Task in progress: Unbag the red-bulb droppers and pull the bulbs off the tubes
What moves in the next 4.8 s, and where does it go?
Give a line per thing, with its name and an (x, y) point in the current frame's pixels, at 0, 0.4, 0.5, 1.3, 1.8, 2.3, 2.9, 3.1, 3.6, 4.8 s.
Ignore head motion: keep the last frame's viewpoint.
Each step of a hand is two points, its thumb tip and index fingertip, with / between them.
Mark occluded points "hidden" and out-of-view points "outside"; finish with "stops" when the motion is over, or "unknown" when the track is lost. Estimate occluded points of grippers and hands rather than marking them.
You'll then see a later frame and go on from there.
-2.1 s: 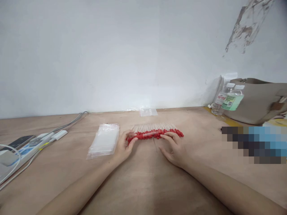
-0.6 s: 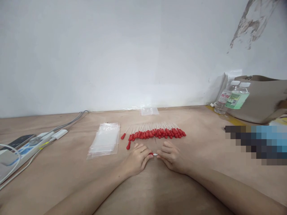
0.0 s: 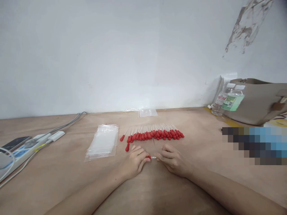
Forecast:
red rubber bulb: (148, 158) (147, 158) (146, 160) (122, 143) stops
clear dropper tube: (156, 158) (155, 158) (154, 159) (157, 144) (156, 147) stops
red rubber bulb: (122, 138) (122, 138) (122, 138) (122, 137) (121, 137) (119, 132) (148, 158) (149, 157) (150, 159) (122, 143)
clear dropper tube: (126, 131) (126, 131) (126, 131) (126, 131) (125, 131) (125, 124) (157, 158) (156, 158) (156, 159) (158, 144)
left hand: (150, 158)/(148, 160) (148, 159)/(148, 161) (147, 161)/(148, 161) (127, 144)/(126, 140) (123, 135)/(120, 136) (122, 132)/(120, 135) (148, 159)/(147, 160) (151, 161)/(153, 156) (151, 161)/(152, 162) (124, 144)/(125, 138)
right hand: (161, 158)/(155, 158) (162, 159)/(154, 156) (163, 159)/(154, 156) (164, 147)/(159, 146) (156, 155)/(155, 150) (154, 158)/(153, 145) (158, 159)/(155, 153) (157, 159)/(154, 156) (158, 160)/(158, 161) (166, 148)/(163, 151)

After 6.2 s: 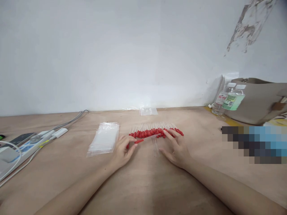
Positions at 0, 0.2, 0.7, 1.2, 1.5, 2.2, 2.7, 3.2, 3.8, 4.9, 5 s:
red rubber bulb: (139, 142) (146, 152) (149, 155) (150, 157) (137, 148) (118, 134) (118, 140) stops
clear dropper tube: (152, 137) (157, 152) (156, 156) (157, 158) (157, 157) (159, 142) (158, 147) (158, 147) hidden hidden hidden
red rubber bulb: hidden hidden hidden hidden hidden hidden hidden hidden (144, 141) (151, 155) (151, 156)
clear dropper tube: hidden hidden hidden hidden hidden hidden hidden hidden (156, 135) (156, 155) (157, 156)
left hand: (135, 144)/(136, 142) (143, 153)/(144, 152) (153, 159)/(152, 154) (151, 158)/(150, 161) (147, 156)/(146, 160) (120, 135)/(119, 132) (123, 136)/(120, 138) (151, 139)/(149, 135) (140, 144)/(142, 143) (152, 156)/(152, 158) (152, 157)/(151, 159)
right hand: (162, 149)/(163, 133) (159, 156)/(156, 142) (158, 156)/(158, 157) (160, 159)/(158, 160) (163, 157)/(159, 156) (165, 144)/(162, 145) (162, 146)/(159, 146) (163, 146)/(159, 143) (164, 147)/(164, 132) (160, 156)/(159, 158) (160, 156)/(159, 157)

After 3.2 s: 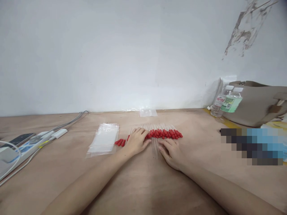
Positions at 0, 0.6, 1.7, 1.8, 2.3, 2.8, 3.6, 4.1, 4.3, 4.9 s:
red rubber bulb: hidden (143, 142) (150, 156) (150, 157) (148, 159) (116, 131) (117, 136) (117, 141) stops
clear dropper tube: hidden (155, 136) (155, 156) (156, 157) (156, 159) (159, 141) (159, 147) hidden hidden hidden
red rubber bulb: hidden hidden hidden hidden hidden hidden (131, 137) (138, 140) (149, 150) (152, 154)
clear dropper tube: hidden hidden hidden hidden hidden hidden (133, 129) (149, 135) (159, 150) (158, 154)
left hand: (150, 140)/(149, 136) (140, 145)/(141, 144) (151, 157)/(151, 159) (151, 158)/(151, 160) (148, 158)/(148, 161) (116, 134)/(118, 131) (132, 137)/(128, 138) (137, 142)/(135, 143) (148, 151)/(146, 150) (154, 155)/(153, 155)
right hand: (162, 147)/(158, 144) (163, 148)/(163, 133) (159, 157)/(158, 159) (159, 157)/(158, 159) (166, 159)/(157, 157) (167, 146)/(163, 146) (160, 150)/(160, 145) (163, 147)/(166, 132) (161, 153)/(159, 141) (160, 155)/(159, 156)

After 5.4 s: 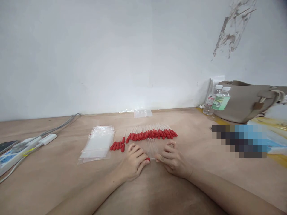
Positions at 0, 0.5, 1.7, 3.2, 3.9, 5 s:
red rubber bulb: (148, 159) (123, 135) hidden (110, 145) stops
clear dropper tube: (154, 159) (159, 141) (157, 148) hidden hidden hidden
red rubber bulb: (123, 140) hidden (124, 139) (146, 158) (129, 147) hidden
clear dropper tube: (126, 133) hidden hidden (151, 158) (157, 146) (158, 148)
left hand: (148, 160)/(146, 162) (123, 137)/(127, 137) (127, 135)/(123, 142) (147, 160)/(147, 160) (130, 146)/(132, 149) (129, 138)/(126, 138)
right hand: (159, 158)/(156, 158) (166, 144)/(161, 141) (156, 152)/(156, 144) (154, 159)/(154, 161) (163, 150)/(158, 146) (160, 145)/(159, 144)

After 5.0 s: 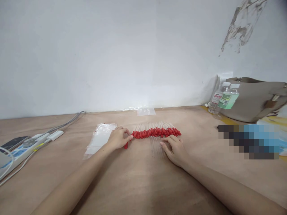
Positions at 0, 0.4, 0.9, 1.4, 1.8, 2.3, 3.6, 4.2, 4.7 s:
red rubber bulb: (132, 136) (132, 135) (127, 128) (145, 152) (146, 153) (148, 156) (111, 139) stops
clear dropper tube: hidden (136, 128) (130, 118) (154, 150) (153, 153) (155, 157) (162, 145) (163, 146) hidden
red rubber bulb: hidden hidden hidden (129, 137) (129, 137) (129, 137) (129, 137) (129, 135) (145, 151)
clear dropper tube: hidden hidden hidden (131, 130) (131, 130) (131, 130) (131, 130) (131, 127) (155, 150)
left hand: (132, 135)/(129, 135) (134, 137)/(131, 138) (127, 132)/(127, 133) (140, 154)/(142, 155) (148, 156)/(150, 153) (149, 158)/(147, 160) (117, 136)/(115, 136) (128, 133)/(125, 136) (143, 153)/(142, 153)
right hand: (163, 143)/(162, 142) (163, 143)/(163, 142) (164, 143)/(163, 139) (157, 153)/(153, 146) (155, 154)/(153, 154) (158, 157)/(156, 157) (165, 146)/(164, 144) (167, 142)/(166, 141) (159, 152)/(155, 142)

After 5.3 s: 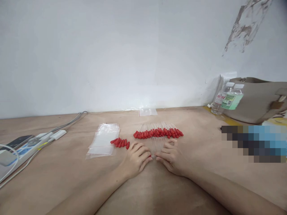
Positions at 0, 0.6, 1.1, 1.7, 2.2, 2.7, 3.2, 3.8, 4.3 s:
red rubber bulb: (150, 156) (149, 158) (118, 131) (119, 141) stops
clear dropper tube: (156, 156) (156, 158) (167, 140) (166, 147) (166, 147) (166, 147) hidden hidden hidden
red-bulb dropper: hidden (138, 132) (138, 132) (138, 132) (137, 132) (137, 129) (154, 152) (153, 152) (153, 156)
left hand: (151, 158)/(151, 156) (147, 157)/(147, 160) (118, 133)/(121, 131) (125, 142)/(123, 140) (135, 138)/(134, 136) (131, 136)/(133, 135) (144, 154)/(147, 153) (151, 154)/(151, 154) (150, 157)/(146, 161)
right hand: (158, 157)/(156, 158) (164, 158)/(159, 157) (173, 142)/(171, 142) (166, 148)/(166, 144) (170, 144)/(167, 140) (172, 143)/(168, 137) (159, 153)/(155, 147) (155, 151)/(153, 151) (158, 155)/(156, 156)

